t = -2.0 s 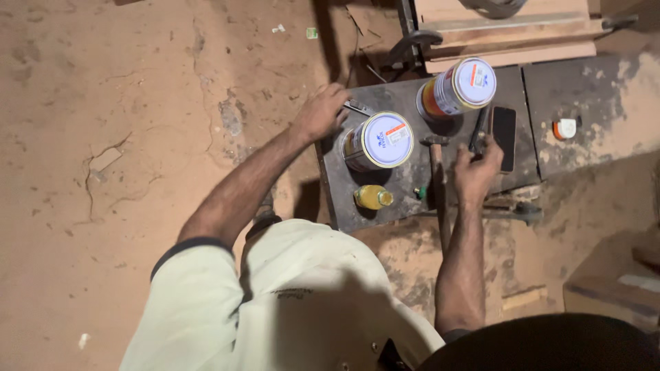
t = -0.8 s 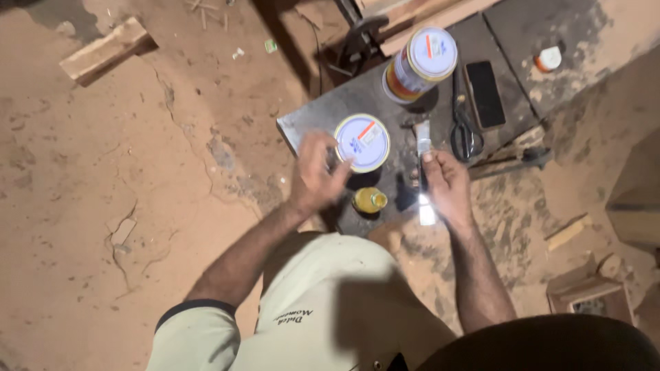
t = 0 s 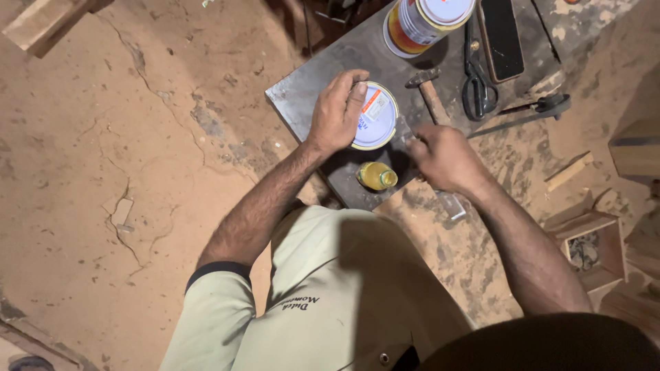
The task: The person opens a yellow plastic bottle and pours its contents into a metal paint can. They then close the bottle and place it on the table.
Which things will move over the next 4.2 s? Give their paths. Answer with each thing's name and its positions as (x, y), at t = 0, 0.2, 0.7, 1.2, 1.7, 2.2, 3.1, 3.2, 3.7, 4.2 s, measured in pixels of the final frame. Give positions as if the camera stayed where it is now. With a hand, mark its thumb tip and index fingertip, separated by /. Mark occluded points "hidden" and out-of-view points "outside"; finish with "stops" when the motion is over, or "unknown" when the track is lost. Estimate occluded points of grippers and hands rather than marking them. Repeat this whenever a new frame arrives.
silver utility knife: (433, 180) (429, 165) (430, 166) (428, 164) (419, 165) (432, 164) (418, 165) (418, 166) (416, 166) (411, 102)
left hand: (362, 84)/(363, 74) (362, 85)/(365, 75) (361, 84)/(363, 74) (368, 87)/(365, 71) (369, 89)/(365, 71) (369, 89)/(364, 70) (370, 86)/(366, 72) (369, 85)/(367, 72) (369, 82)/(367, 70) (341, 73)/(343, 49)
right hand: (410, 142)/(417, 149) (413, 145)/(405, 150) (412, 140)/(408, 147) (404, 127)/(410, 144) (401, 130)/(402, 141) (410, 132)/(418, 149) (413, 133)/(406, 145) (413, 133)/(406, 145) (407, 128)/(403, 141) (407, 97)/(410, 74)

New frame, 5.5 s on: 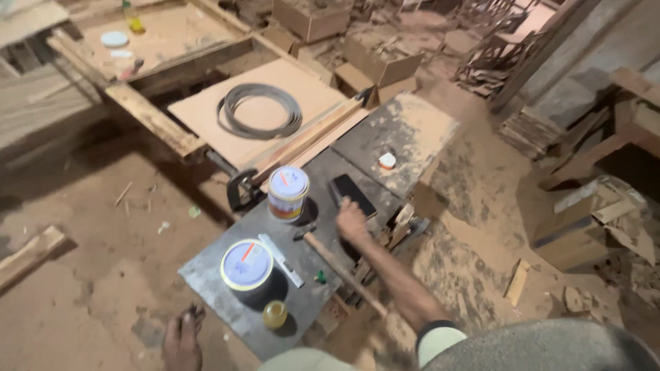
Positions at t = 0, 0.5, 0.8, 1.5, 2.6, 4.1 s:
metal can of yellow liquid: (249, 273) (249, 273) (257, 269) (264, 272) (264, 274) (242, 273)
large black scissors: (339, 204) (378, 292) (352, 320) (316, 347) (291, 366) (328, 225)
left hand: (186, 308)/(192, 299) (266, 308)/(238, 247) (278, 306)/(247, 242) (281, 308)/(249, 249) (274, 304)/(245, 251) (233, 286)/(242, 243)
right hand: (342, 212)/(347, 196) (388, 308)/(373, 280) (360, 342)/(347, 308) outside/(315, 329) outside/(290, 362) (317, 225)/(327, 209)

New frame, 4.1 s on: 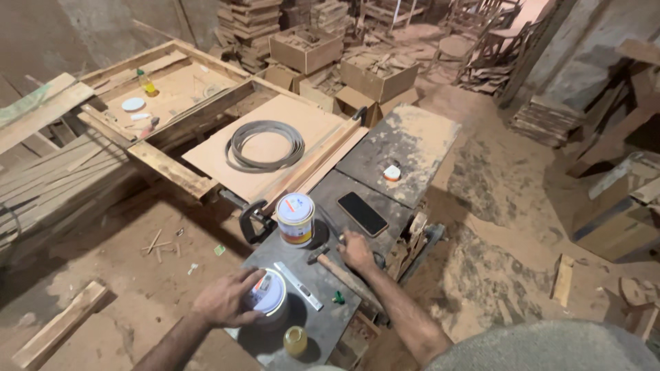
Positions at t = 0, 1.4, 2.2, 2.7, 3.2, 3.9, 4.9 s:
metal can of yellow liquid: (266, 300) (272, 306) (277, 303) (280, 298) (282, 293) (279, 286) (347, 242)
round metal can lid: (265, 291) (269, 277) (236, 275) (191, 297) (224, 310) (231, 311) (229, 315)
small yellow plastic bottle: (296, 341) (296, 341) (296, 341) (296, 341) (296, 341) (296, 341) (270, 316)
left hand: (258, 315)/(262, 271) (261, 296)/(280, 264) (217, 273)/(240, 263) (177, 298)/(195, 286) (206, 307)/(209, 299) (229, 314)/(209, 306) (287, 325)/(287, 300)
right hand: (335, 244)/(343, 226) (279, 335)/(289, 262) (290, 331)/(291, 263) (301, 328)/(294, 253) (293, 329)/(290, 259) (288, 323)/(298, 246) (346, 277)/(370, 233)

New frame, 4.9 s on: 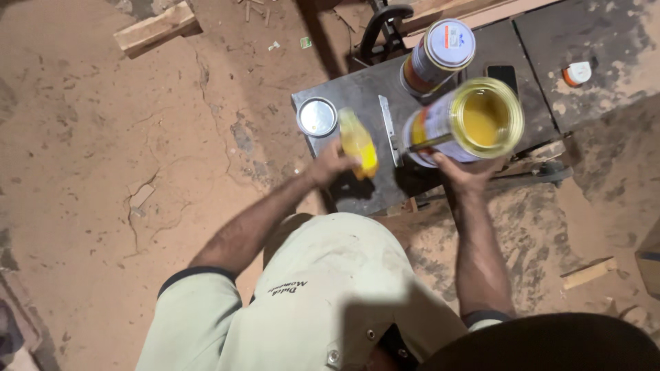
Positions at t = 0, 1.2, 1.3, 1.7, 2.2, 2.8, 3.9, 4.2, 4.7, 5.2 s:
metal can of yellow liquid: (466, 124) (540, 253) (551, 262) (565, 289) (578, 303) (591, 309) (595, 313) stops
small yellow plastic bottle: (358, 146) (442, 214) (446, 220) (460, 236) (473, 252) (478, 254) (481, 260) stops
left hand: (364, 162)/(372, 139) (429, 243)/(453, 203) (431, 246)/(458, 207) (443, 259)/(471, 227) (454, 275)/(486, 239) (459, 278)/(491, 244) (462, 280)/(493, 246) (461, 281)/(493, 246) (460, 279)/(492, 247) (458, 275)/(491, 247)
right hand: (438, 156)/(497, 130) (505, 292)/(585, 232) (508, 298)/(602, 250) (525, 324)/(616, 276) (536, 335)/(630, 296) (535, 331)/(650, 303) (545, 338)/(653, 305) (541, 340)/(652, 305) (544, 339)/(642, 302) (543, 341)/(651, 304)

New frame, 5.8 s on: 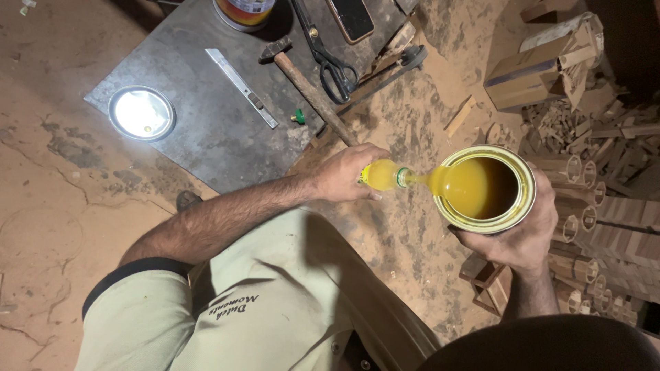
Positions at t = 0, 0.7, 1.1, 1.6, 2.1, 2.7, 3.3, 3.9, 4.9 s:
right hand: (464, 232)/(518, 165) (468, 236)/(522, 171) (468, 238)/(516, 171) (466, 239)/(516, 170) (472, 245)/(514, 172) (471, 242)/(526, 174) (474, 243)/(524, 174) (475, 248)/(525, 179) (468, 245)/(518, 182)

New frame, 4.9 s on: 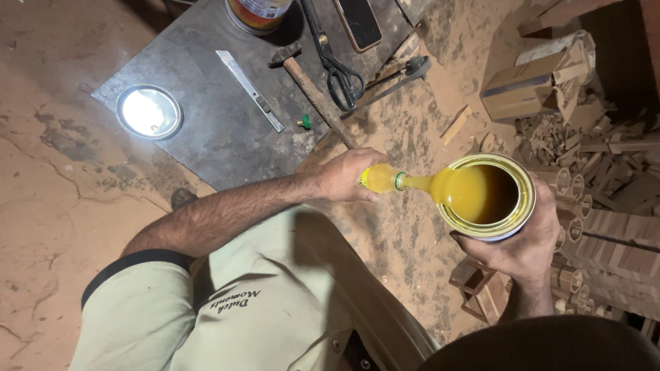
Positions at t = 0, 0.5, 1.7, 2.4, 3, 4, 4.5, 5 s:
metal can of yellow liquid: (485, 198) (486, 199) (487, 197) (483, 199) (473, 200) (474, 201) (470, 199) (452, 192)
small yellow plastic bottle: (381, 178) (381, 178) (381, 178) (382, 177) (382, 177) (382, 177) (384, 172) (388, 165)
left hand: (373, 200)/(387, 161) (374, 202)/(386, 162) (373, 200)/(388, 163) (374, 200)/(388, 161) (373, 199)/(388, 160) (375, 199)/(388, 160) (375, 196)/(387, 154) (379, 185)/(394, 144)
right hand: (469, 247)/(522, 185) (470, 248)/(522, 178) (468, 239)/(517, 174) (461, 236)/(514, 176) (443, 234)/(507, 180) (467, 228)/(489, 182) (441, 233)/(503, 181) (430, 222)/(463, 172)

